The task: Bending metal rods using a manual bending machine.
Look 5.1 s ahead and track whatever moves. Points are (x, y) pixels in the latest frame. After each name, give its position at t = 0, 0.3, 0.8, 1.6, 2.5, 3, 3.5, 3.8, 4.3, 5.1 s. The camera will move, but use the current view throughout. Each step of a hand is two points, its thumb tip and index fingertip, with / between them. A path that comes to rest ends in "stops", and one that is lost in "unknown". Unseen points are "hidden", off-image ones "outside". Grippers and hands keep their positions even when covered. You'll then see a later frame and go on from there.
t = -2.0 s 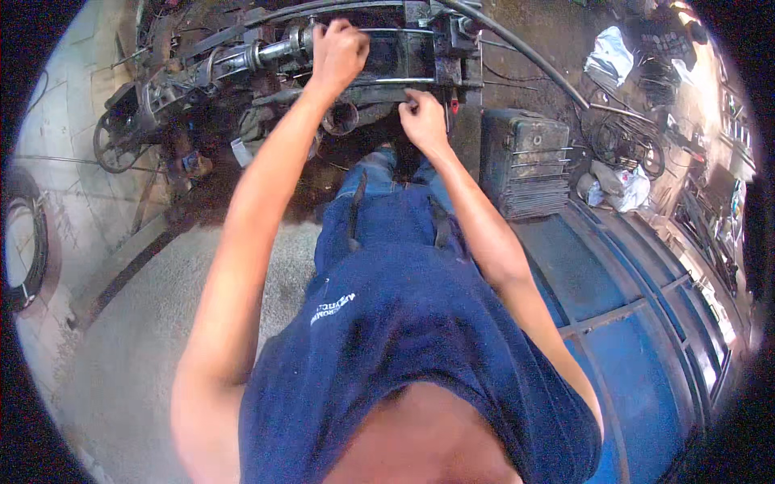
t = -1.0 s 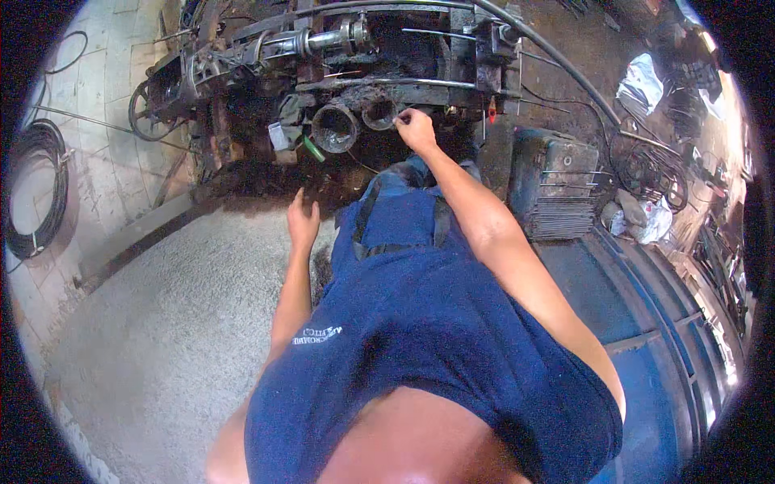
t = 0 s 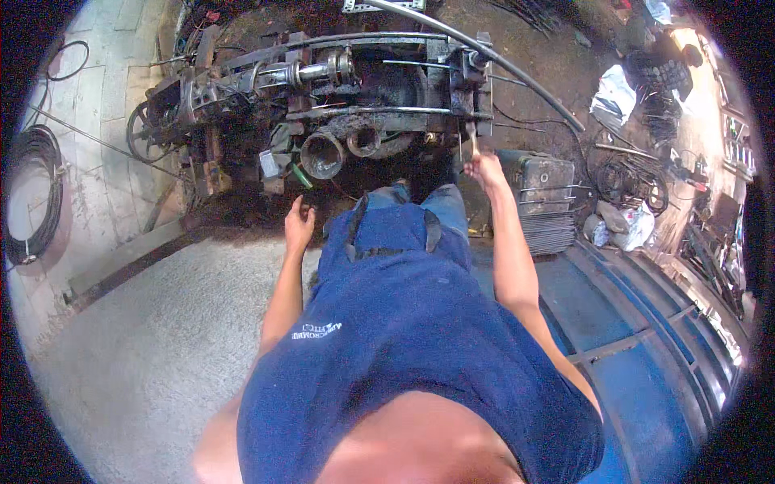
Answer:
brush with red-tipped wooden handle: (473, 148) (432, 140) (395, 106) (397, 66) (440, 129) (469, 135) (454, 132) (454, 132) (454, 132) hidden
long thin metal hand tool: (460, 148) (460, 148) (460, 148) hidden hidden hidden (450, 150) (455, 144) (460, 171) (287, 99)
left hand: (312, 210)/(301, 195) (323, 199)/(312, 184) (313, 213)/(301, 200) (314, 207)/(303, 194) (307, 209)/(296, 195) (294, 215)/(282, 199) (299, 220)/(286, 206) (311, 219)/(296, 205) (340, 190)/(324, 174) (235, 121)/(218, 111)
right hand: (473, 155)/(468, 158) (446, 156)/(443, 158) (399, 111)/(403, 115) (399, 82)/(404, 81) (453, 148)/(448, 150) (459, 130)/(467, 135) (446, 160)/(450, 150) (450, 131)/(453, 127) (482, 189)/(480, 185) (312, 102)/(314, 110)

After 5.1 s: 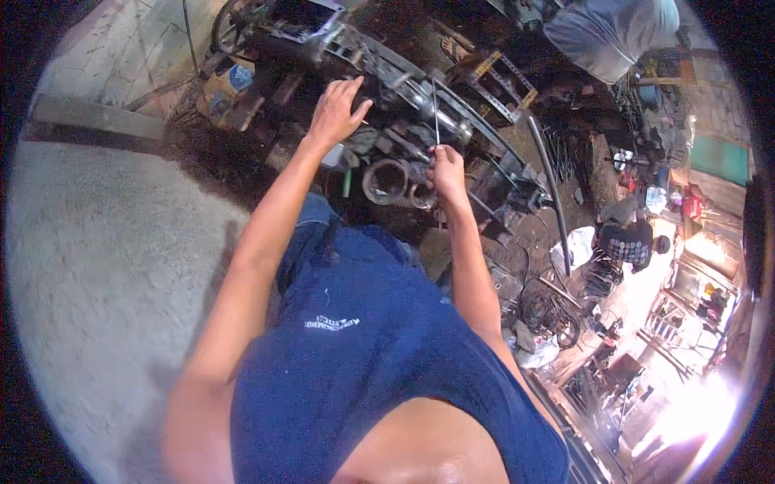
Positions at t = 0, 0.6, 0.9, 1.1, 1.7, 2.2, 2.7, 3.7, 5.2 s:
long thin metal hand tool: (437, 133) (291, 80) (305, 68) (311, 67) (281, 56) (268, 57) (395, 167) (476, 226) (469, 233)
green-handled control lever: (348, 183) (348, 183) (348, 183) (348, 183) (348, 183) (348, 183) (348, 183) (330, 180) (360, 174)
spoked metal flywheel: (235, 24) (241, 11) (250, 14) (244, 19) (257, 12) (259, 7) (243, 13) (264, 17) (264, 17)
left hand: (369, 101)/(360, 77) outside outside/(249, 0) (251, 2)/(247, 7) outside/(249, 7) outside/(255, 0) (274, 9)/outside (326, 195)/(317, 190) (450, 88)/(442, 84)
right hand: (436, 145)/(429, 150) (297, 61)/(293, 64) (308, 56)/(305, 60) (313, 55)/(308, 59) (283, 45)/(281, 40) (281, 39)/(278, 35) (392, 208)/(383, 209) (473, 221)/(479, 226) (523, 183)/(520, 176)

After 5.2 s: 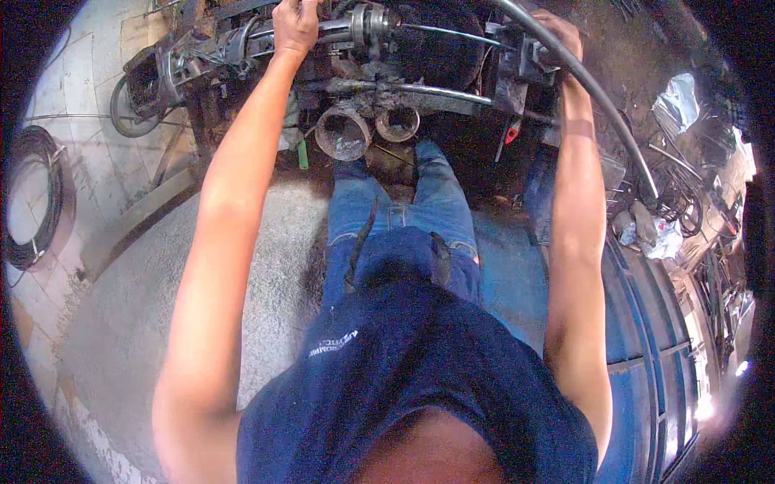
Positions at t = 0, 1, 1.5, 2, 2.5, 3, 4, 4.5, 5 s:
long steel lever bar: (584, 75) (584, 75) (584, 75) (584, 75) (584, 75) (584, 75) (584, 75) (584, 75) (548, 57)
left hand: outside outside outside outside outside (313, 5)/outside outside (306, 26)/(288, 4) (301, 144)/(292, 139)
right hand: (541, 42)/(535, 30) (522, 31)/(521, 21) (512, 37)/(525, 13) (518, 25)/(517, 16) (532, 16)/(511, 20) (531, 28)/(512, 23) (531, 13)/(513, 15) (547, 47)/(552, 45) (539, 67)/(554, 54)

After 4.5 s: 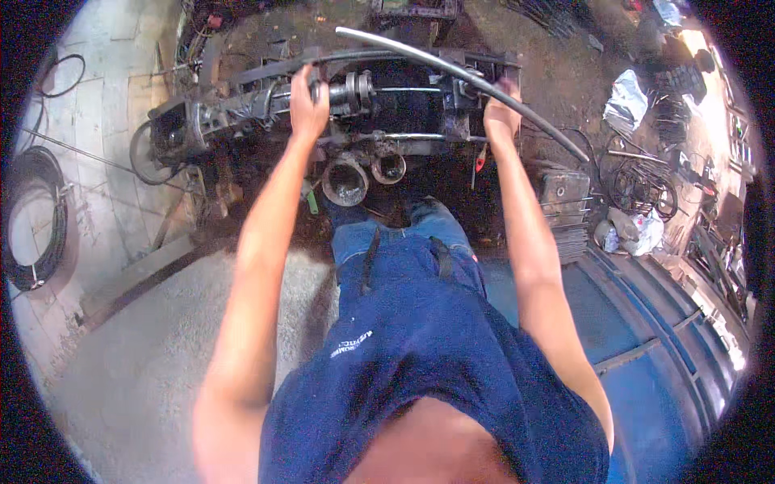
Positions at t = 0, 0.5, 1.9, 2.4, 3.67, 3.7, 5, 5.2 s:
brush with red-tipped wooden handle: (481, 160) (481, 160) (481, 145) (486, 179) (463, 174) (468, 174) hidden hidden
left hand: (321, 87)/(308, 68) (310, 192)/(301, 189) (313, 194)/(306, 187) stops
right hand: (496, 86)/(500, 84) (487, 96)/(496, 85) (479, 147)/(487, 152) (485, 190)/(477, 197) (474, 187)/(470, 186) (481, 189)/(476, 188) (444, 45)/(465, 42) (441, 43)/(463, 45)

